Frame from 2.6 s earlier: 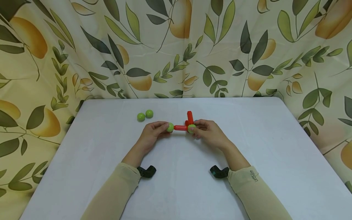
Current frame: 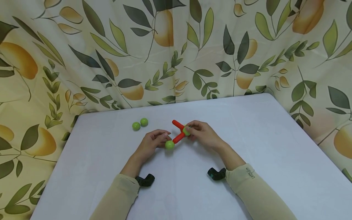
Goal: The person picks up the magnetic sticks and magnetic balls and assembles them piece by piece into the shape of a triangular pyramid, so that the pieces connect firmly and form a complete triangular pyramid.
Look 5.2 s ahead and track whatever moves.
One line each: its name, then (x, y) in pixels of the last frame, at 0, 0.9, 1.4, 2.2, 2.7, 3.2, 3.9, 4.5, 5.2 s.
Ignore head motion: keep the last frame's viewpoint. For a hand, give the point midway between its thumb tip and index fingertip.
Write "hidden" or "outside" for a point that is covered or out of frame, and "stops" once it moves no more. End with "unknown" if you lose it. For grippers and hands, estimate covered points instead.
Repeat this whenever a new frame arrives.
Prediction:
green magnetic ball: (170, 145) (172, 156) (179, 157) (181, 157) (179, 151) (179, 150) (181, 147) (181, 147) (180, 140)
green magnetic ball: (187, 131) (181, 134) (177, 133) (171, 136) (166, 134) (166, 134) (164, 135) (162, 139) (160, 143)
red magnetic stick: (179, 138) (177, 145) (179, 145) (176, 146) (172, 142) stops
red magnetic stick: (178, 125) (170, 131) (167, 135) (162, 138) (159, 137) (159, 137) (159, 146) (159, 154) (163, 155)
red magnetic stick: hidden (197, 126) (197, 126) (197, 126) (197, 126) (197, 126) (201, 127) (201, 125) (187, 129)
left hand: (175, 134) (176, 134) (178, 134) (177, 136) (173, 133) (173, 133) (172, 134) (177, 139) (177, 141)
right hand: (191, 129) (185, 132) (183, 130) (180, 138) (204, 121) (205, 125) (208, 128) (208, 126) (193, 125)

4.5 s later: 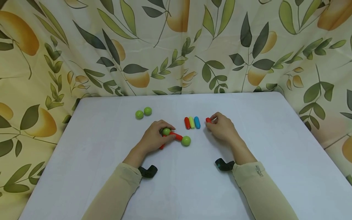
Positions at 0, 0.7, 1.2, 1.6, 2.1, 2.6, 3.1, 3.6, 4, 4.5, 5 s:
green magnetic ball: (186, 141) (185, 134) (186, 134) (185, 132) stops
red magnetic stick: (162, 147) (167, 148) (167, 148) (167, 148) (167, 148) (167, 148) (167, 147) (167, 146) (170, 145) stops
red magnetic stick: (208, 120) (195, 123) (191, 134) (187, 145) (185, 143) stops
right hand: (215, 122) (200, 119) (194, 132) (190, 146) (188, 146) (188, 146) (188, 146) (188, 146) (188, 146) (188, 145) (188, 143)

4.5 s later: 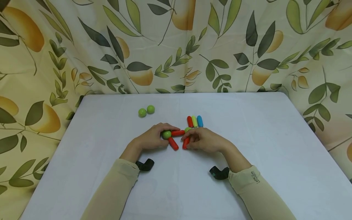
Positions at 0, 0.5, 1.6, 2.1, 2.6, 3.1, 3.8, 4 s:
left hand: (179, 136) (179, 135) (178, 131) (157, 113) (148, 109) (150, 111) stops
right hand: (190, 144) (191, 142) (193, 132) stops

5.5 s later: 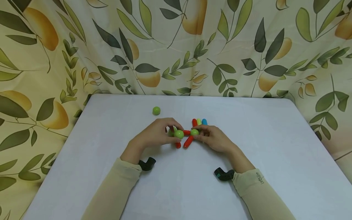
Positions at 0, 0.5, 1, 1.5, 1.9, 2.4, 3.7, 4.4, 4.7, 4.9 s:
green magnetic ball: (171, 133) (171, 133) (171, 133) (171, 133) (171, 133) hidden (173, 131) (173, 134) (172, 136) (172, 140)
red magnetic stick: (187, 133) (187, 133) (187, 133) (187, 133) (187, 133) (187, 133) (183, 131) (185, 134) (184, 136) (184, 140)
red magnetic stick: (188, 142) (188, 142) (188, 142) (188, 142) (188, 142) (188, 142) (188, 140) (191, 142) (190, 145) (190, 149)
green magnetic ball: (179, 134) (180, 146) (182, 149) (182, 150) (182, 150) (182, 150) (183, 150) (186, 153) (184, 156) (184, 160)
red magnetic stick: (195, 123) (195, 123) (195, 123) (195, 123) (195, 123) (195, 123) (195, 123) (194, 125) (193, 128) (194, 130)
left hand: (188, 136) (189, 148) (190, 150) (187, 147) (185, 144) (185, 144) (182, 130) (183, 134) (181, 137) (181, 140)
right hand: (199, 133) (199, 134) (199, 133) (199, 134) (199, 133) (199, 134) (214, 120) (206, 127) (203, 130) (201, 134)

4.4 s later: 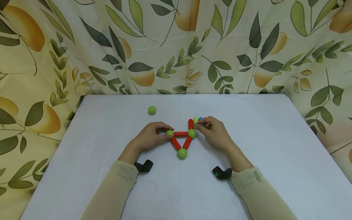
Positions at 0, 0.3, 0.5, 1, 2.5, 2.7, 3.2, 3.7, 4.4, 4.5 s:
red magnetic stick: (175, 144) (174, 147) (174, 151) (177, 148) stops
red magnetic stick: (187, 143) (186, 146) (186, 151) (188, 148) stops
green magnetic ball: (182, 153) (180, 157) (180, 162) (183, 158) stops
red magnetic stick: (190, 124) (190, 127) (190, 130) (189, 130) (186, 138) (187, 140) (189, 136) (189, 132) stops
blue magnetic stick: (201, 119) (201, 119) (201, 119) (201, 119) (201, 119) (201, 119) (201, 119) (201, 122) (206, 125) (207, 126)
left hand: (179, 134) (178, 136) (178, 140) (179, 141) (179, 140) (179, 141) (179, 140) (178, 135) stops
right hand: (203, 126) (199, 129) (198, 133) (197, 134) (192, 140) (194, 141) (195, 139) (203, 129) (209, 126) (210, 126)

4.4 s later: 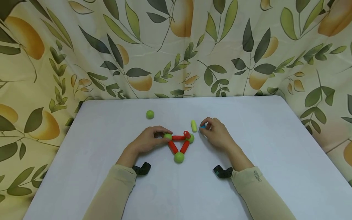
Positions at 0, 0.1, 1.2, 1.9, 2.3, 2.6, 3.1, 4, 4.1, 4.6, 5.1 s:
blue magnetic stick: (203, 127) (204, 128) (204, 124) (200, 121) (196, 123) (194, 125) (189, 131) (182, 145) stops
right hand: (207, 128) (207, 128) (209, 123) (205, 122) (201, 123) (199, 125) (194, 131) (187, 146) stops

